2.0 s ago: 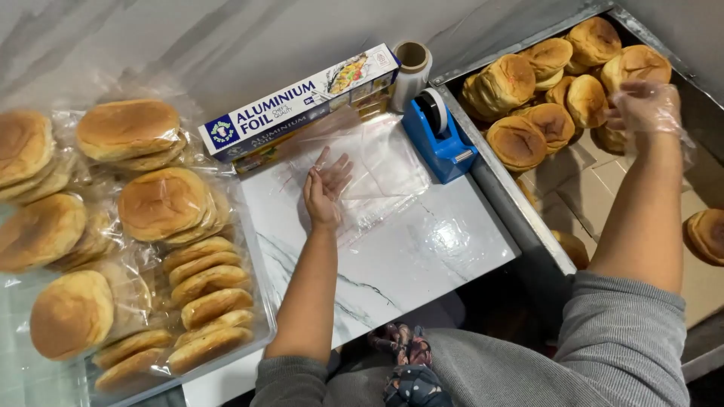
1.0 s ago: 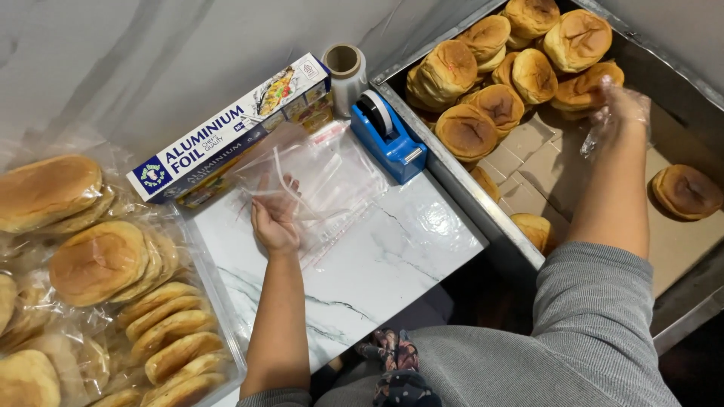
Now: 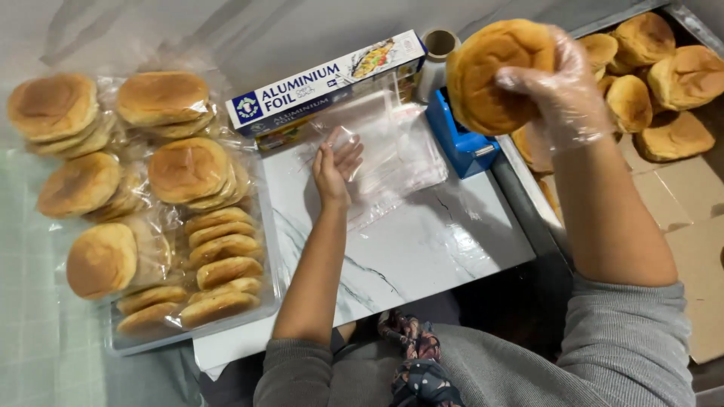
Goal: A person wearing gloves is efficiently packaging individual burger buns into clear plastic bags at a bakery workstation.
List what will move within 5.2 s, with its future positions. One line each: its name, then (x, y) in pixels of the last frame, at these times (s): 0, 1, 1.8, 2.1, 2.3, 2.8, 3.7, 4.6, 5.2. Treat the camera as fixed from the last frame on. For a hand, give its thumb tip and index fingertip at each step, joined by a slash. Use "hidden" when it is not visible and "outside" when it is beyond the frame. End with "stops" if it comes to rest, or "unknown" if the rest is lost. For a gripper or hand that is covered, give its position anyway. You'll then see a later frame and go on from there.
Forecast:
golden burger bun: (500, 77) (384, 171) (363, 182) (339, 170) stops
clear plastic bag: (356, 141) (381, 170) (361, 171) (354, 153) stops
golden burger bun: (583, 256) (583, 256) (583, 256) (583, 256) (583, 256) (581, 254) (631, 159) (621, 166) (621, 166)
golden burger bun: hidden hidden hidden hidden (596, 275) (593, 280) (607, 167) (598, 173) (598, 173)
golden burger bun: (547, 192) (547, 192) (547, 192) (547, 192) (547, 192) (547, 192) (547, 192) (545, 192) (644, 159)
left hand: (319, 142)/(334, 128) (373, 181)/(361, 160) (362, 182)/(360, 168) (328, 170)/(334, 159) (326, 167)/(329, 157) (324, 166)/(326, 157) (326, 166)/(327, 160) stops
right hand: (492, 84)/(515, 30) (386, 165)/(378, 147) (426, 163)/(406, 140) (616, 166)/(613, 142) (606, 253)/(594, 219) (575, 268)/(563, 240) (639, 149)/(643, 154) (528, 207)/(542, 203) (647, 155)/(642, 156)

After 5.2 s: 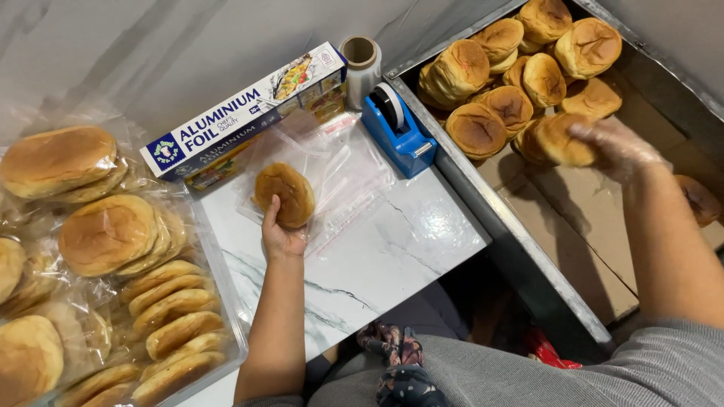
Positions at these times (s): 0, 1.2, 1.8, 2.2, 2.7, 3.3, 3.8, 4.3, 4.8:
golden burger bun: (284, 194) (284, 187) (289, 187) (322, 173) (314, 195) (315, 193) (307, 188) stops
clear plastic bag: (296, 175) (288, 171) (286, 180) (317, 166) (306, 184) (309, 181) (299, 179) (298, 179) (304, 178)
left hand: (275, 196)/(278, 189) (269, 194)/(280, 187) (289, 188)/(285, 176) (277, 197)/(282, 172) (300, 188)/(289, 179) (287, 186)/(279, 176) (276, 186)/(271, 177) (298, 189)/(286, 170) (278, 186)/(277, 171)
right hand: (569, 129)/(565, 130) (572, 1)/outside (306, 186)/(300, 160) (327, 167)/(322, 137) (317, 178)/(316, 158) (336, 147)/(335, 140) (322, 152)/(327, 151) (329, 150)/(334, 154) (327, 152)/(329, 150)

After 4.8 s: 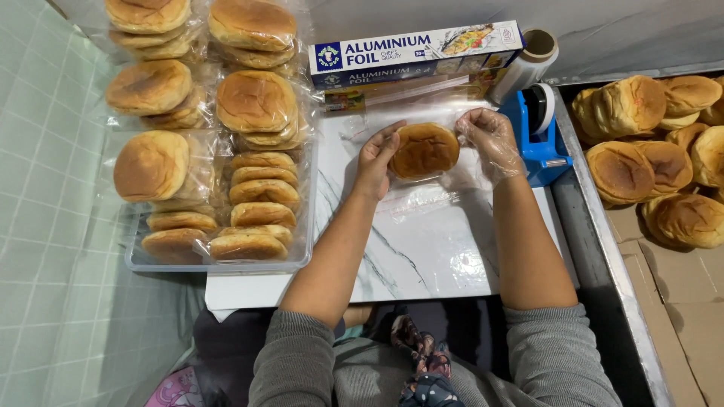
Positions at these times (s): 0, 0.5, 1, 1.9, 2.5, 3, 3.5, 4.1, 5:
golden burger bun: (423, 150) (432, 147) (422, 132) (420, 136) (419, 132) (417, 131) (429, 122) (398, 142) (326, 126)
clear plastic bag: (422, 138) (432, 141) (422, 129) (421, 136) (421, 132) (417, 131) (429, 120) (397, 140) (326, 126)
left hand: (398, 132)/(401, 121) (392, 125)/(404, 124) (381, 123)/(389, 122) (395, 135)/(391, 155) (395, 148)/(392, 159) (392, 145)/(390, 157) (407, 140)/(373, 108) (392, 130)/(390, 131) (289, 123)/(299, 107)
right hand: (456, 123)/(458, 123) (469, 120)/(473, 120) (465, 114)/(469, 116) (460, 132)/(459, 131) (480, 125)/(493, 109) (409, 155)/(403, 137) (424, 139)/(435, 118) (415, 151)/(416, 142) (429, 130)/(433, 138)

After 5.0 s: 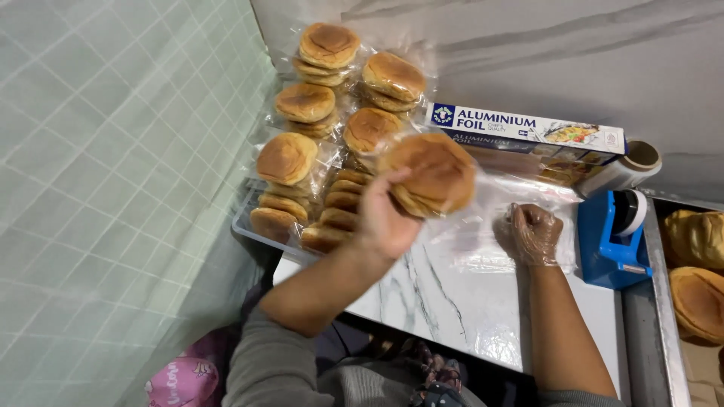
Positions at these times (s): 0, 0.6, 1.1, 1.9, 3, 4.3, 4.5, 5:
golden burger bun: (428, 173) (289, 93) (297, 93) (302, 97) (297, 100) stops
clear plastic bag: (428, 173) (291, 93) (299, 94) (304, 98) (296, 101) stops
clear plastic bag: (486, 226) (486, 226) (486, 226) (486, 226) (486, 226) (504, 234) (506, 232) (507, 228)
left hand: (407, 163)/(416, 153) (281, 86)/(241, 87) (298, 82)/(251, 57) (288, 75)/(275, 68) (500, 221)/(514, 202) (498, 224)/(503, 220) (500, 222)/(503, 221) (493, 211)/(497, 211)
right hand: (510, 203)/(512, 212) (515, 200)/(512, 211) (519, 201)/(512, 211) (519, 200)/(513, 212) (520, 207)/(518, 196) (514, 219)/(513, 217) (521, 211)/(519, 211) (543, 200)/(540, 204)

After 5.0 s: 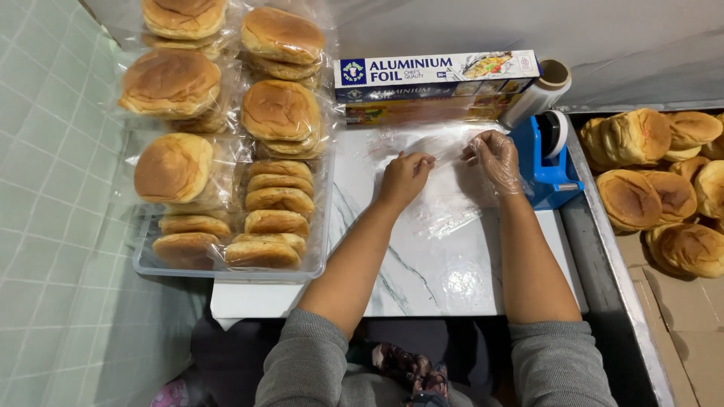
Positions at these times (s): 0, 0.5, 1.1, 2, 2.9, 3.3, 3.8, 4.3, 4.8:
golden burger bun: (692, 249) (692, 249) (692, 249) (692, 249) (692, 249) (700, 245) outside outside (479, 164)
clear plastic bag: (446, 175) (450, 172) (445, 168) (458, 175) stops
left hand: (428, 162)/(433, 160) (431, 178)/(437, 156) (446, 172)/(453, 152) (414, 176)/(446, 146) (424, 177)/(446, 143) (429, 181)/(449, 145) (430, 183)/(451, 145) (433, 184)/(454, 147) (437, 182)/(443, 136)
right hand: (473, 139)/(470, 143) (462, 147)/(477, 132) (472, 154)/(480, 124) (589, 80)/(612, 51) outside (688, 247)/(721, 272) (721, 232)/outside outside/(718, 156) (476, 145)/(466, 129)

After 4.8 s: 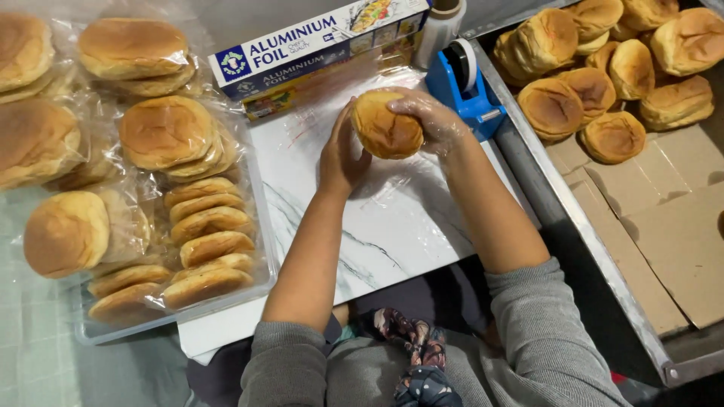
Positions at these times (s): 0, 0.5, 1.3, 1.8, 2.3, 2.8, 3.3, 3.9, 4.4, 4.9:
golden burger bun: (387, 123) (382, 125) (370, 97) (363, 101) (366, 91) (366, 88) (377, 80) (430, 50) (368, 121) (348, 113)
clear plastic bag: (385, 141) (380, 136) (369, 107) (362, 101) (372, 95) (373, 94) (367, 99) (434, 66) (386, 121) (372, 107)
left hand: (365, 150)/(353, 101) (357, 153)/(371, 105) (383, 141)/(393, 128) (397, 152)/(414, 128) (411, 159)/(427, 137) (413, 160)/(429, 137) (314, 126)/(264, 117) (319, 119)/(311, 111) (351, 127)/(352, 112) (351, 131)/(335, 108)
right hand: (383, 102)/(371, 86) (380, 121)/(384, 99) (382, 115)/(389, 72) (373, 126)/(382, 85) (424, 138)/(432, 106) (393, 103)/(398, 73) (392, 94)/(396, 66) (454, 55)/(446, 34) (384, 121)/(382, 87) (431, 65)/(418, 65)

